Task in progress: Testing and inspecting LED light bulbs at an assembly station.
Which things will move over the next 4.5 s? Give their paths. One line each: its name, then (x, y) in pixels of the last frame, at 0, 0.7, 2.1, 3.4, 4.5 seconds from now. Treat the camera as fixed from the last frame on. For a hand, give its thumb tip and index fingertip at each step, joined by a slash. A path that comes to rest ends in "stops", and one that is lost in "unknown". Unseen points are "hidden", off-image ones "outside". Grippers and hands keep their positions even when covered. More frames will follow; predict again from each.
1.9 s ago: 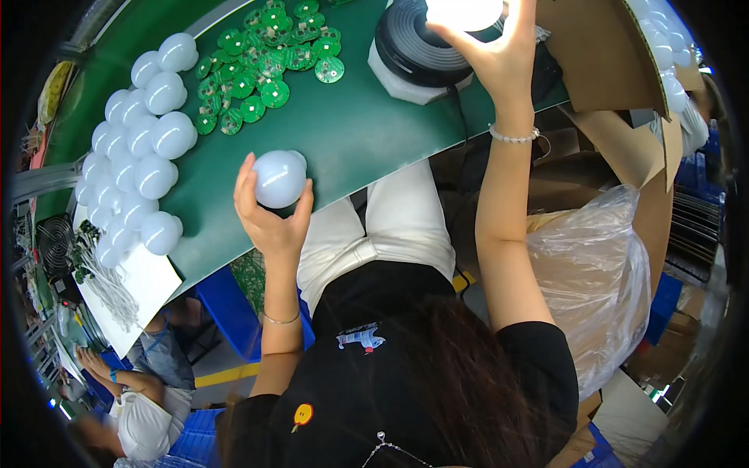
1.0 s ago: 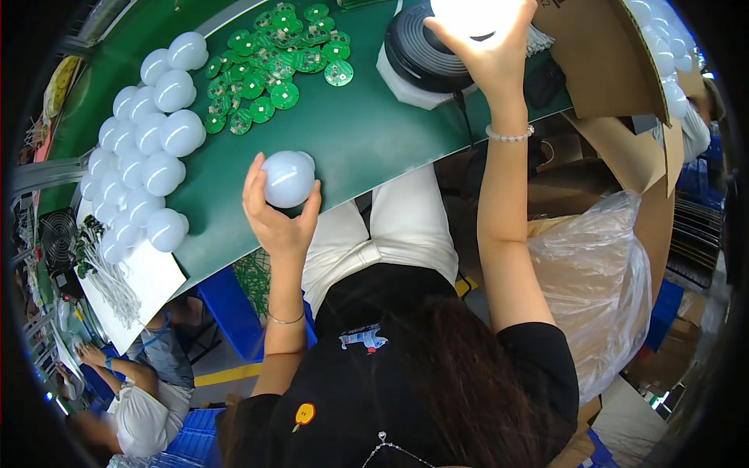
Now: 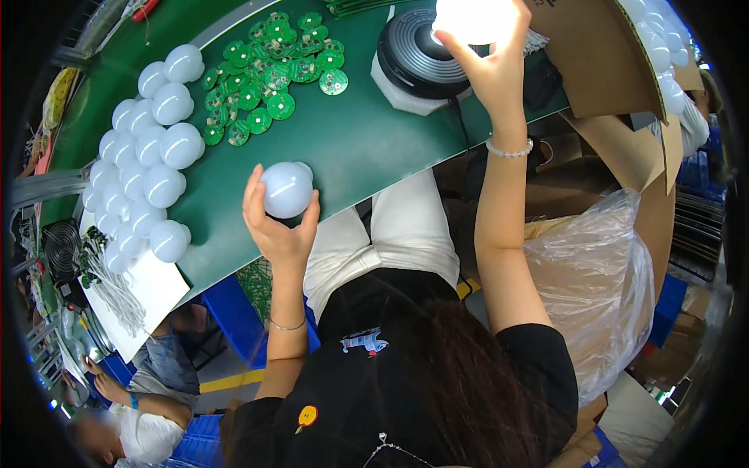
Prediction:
white LED bulb: (474, 16) (474, 15) (183, 204) stops
white LED bulb: (286, 190) (286, 187) (220, 258) (304, 200) (307, 206)
left hand: (312, 191)/(261, 180) (313, 188)/(262, 178) (250, 256)/(192, 265) (303, 222)/(285, 176) (265, 213)/(307, 167)
right hand: (442, 30)/outside (442, 27)/outside (216, 209)/(175, 175) (307, 224)/(331, 124) (422, 169)/(416, 146)

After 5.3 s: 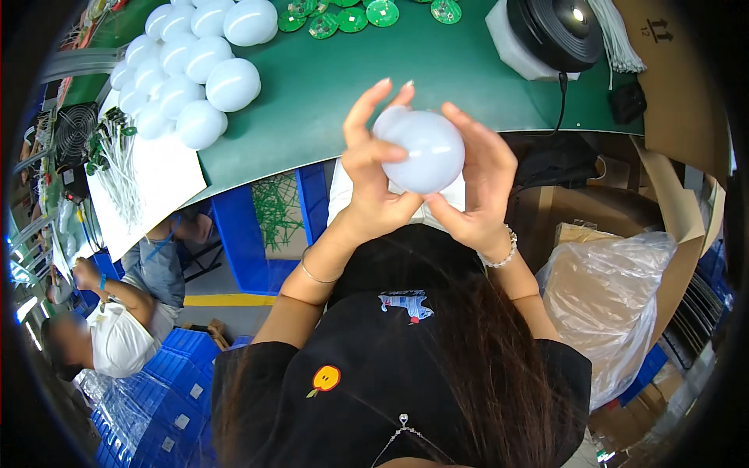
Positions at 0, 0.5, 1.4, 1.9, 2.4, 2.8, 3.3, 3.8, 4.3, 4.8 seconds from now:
white LED bulb: (421, 150) (428, 139) (403, 151) (400, 134) (388, 124) (398, 117) (413, 102) (415, 100) (478, 92) (597, 12)
left hand: (444, 181)/(401, 143) (443, 182)/(413, 111) (418, 176)/(377, 138) (418, 156)/(391, 148) (412, 137)/(356, 132) (423, 138)/(368, 118) (408, 145)/(374, 84) (403, 139)/(379, 85) (406, 143)/(385, 98) (417, 137)/(413, 111)
right hand: (416, 201)/(470, 121) (401, 190)/(448, 104) (436, 164)/(411, 106) (372, 163)/(400, 92) (433, 106)/(394, 83) (449, 99)/(404, 74) (486, 139)/(460, 87) (472, 83)/(441, 67) (442, 140)/(507, 58) (606, 69)/(652, 32)

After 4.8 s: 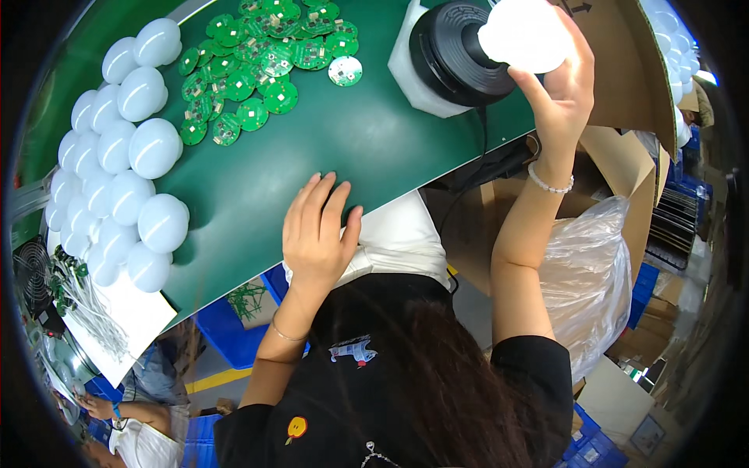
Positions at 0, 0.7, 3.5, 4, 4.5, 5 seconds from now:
right hand: (539, 100)/(589, 39) (528, 56)/(561, 6) (580, 75)/(579, 40) (505, 43)/(547, 12) (568, 34)/(558, 6) (570, 43)/(560, 7)

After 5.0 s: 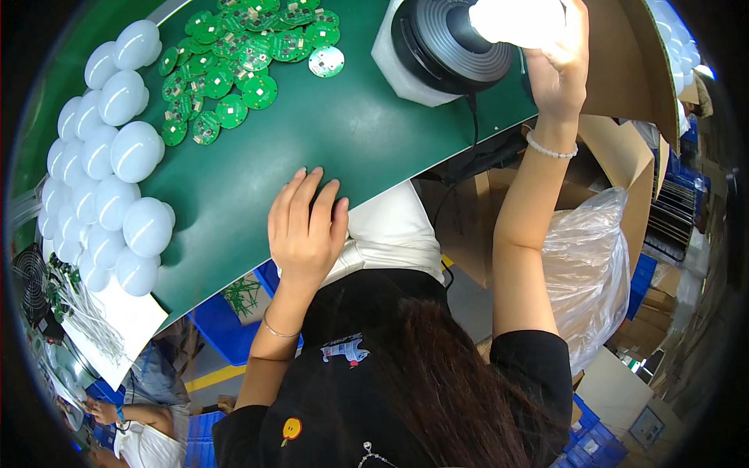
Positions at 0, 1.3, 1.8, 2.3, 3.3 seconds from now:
white LED bulb: (517, 19) (506, 6) (513, 14) (488, 4) (510, 4)
right hand: (554, 22)/outside (478, 28)/outside (488, 44)/(527, 1) (526, 15)/outside (480, 21)/outside

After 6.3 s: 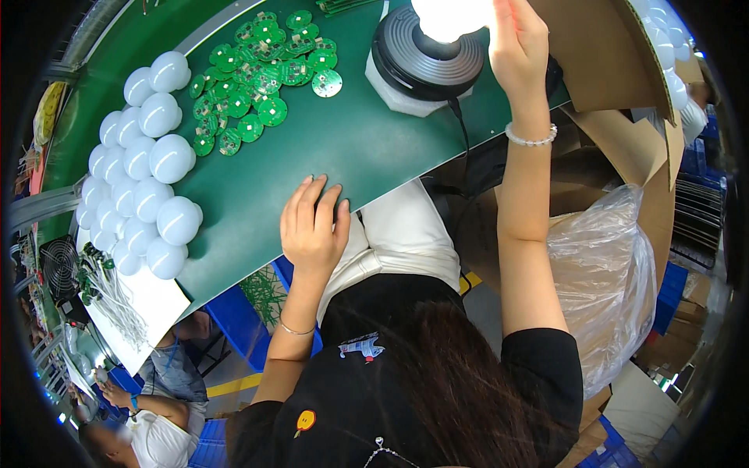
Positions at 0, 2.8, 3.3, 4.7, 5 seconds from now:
white LED bulb: (452, 13) (469, 9) (465, 7) (466, 0) (488, 23)
right hand: (500, 16)/outside (462, 40)/outside (460, 34)/outside (436, 40)/outside (466, 62)/outside

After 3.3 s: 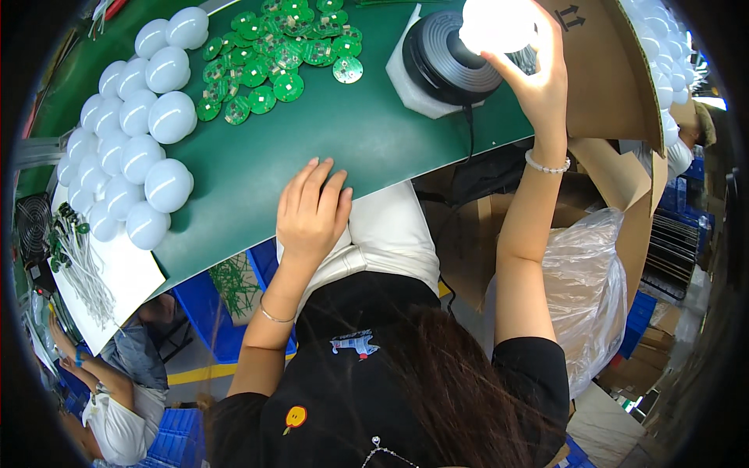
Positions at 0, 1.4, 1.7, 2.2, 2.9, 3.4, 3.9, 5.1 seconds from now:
white LED bulb: (499, 23) (503, 18) (515, 41) (497, 28) (494, 21) (282, 191) (92, 278) (82, 248)
right hand: (483, 46)/(514, 4) (458, 48)/(503, 12) (480, 72)/(518, 21) (436, 50)/(512, 8) (430, 35)/outside (310, 206)/(296, 146) (333, 171)/(321, 142) (322, 178)/(296, 155)

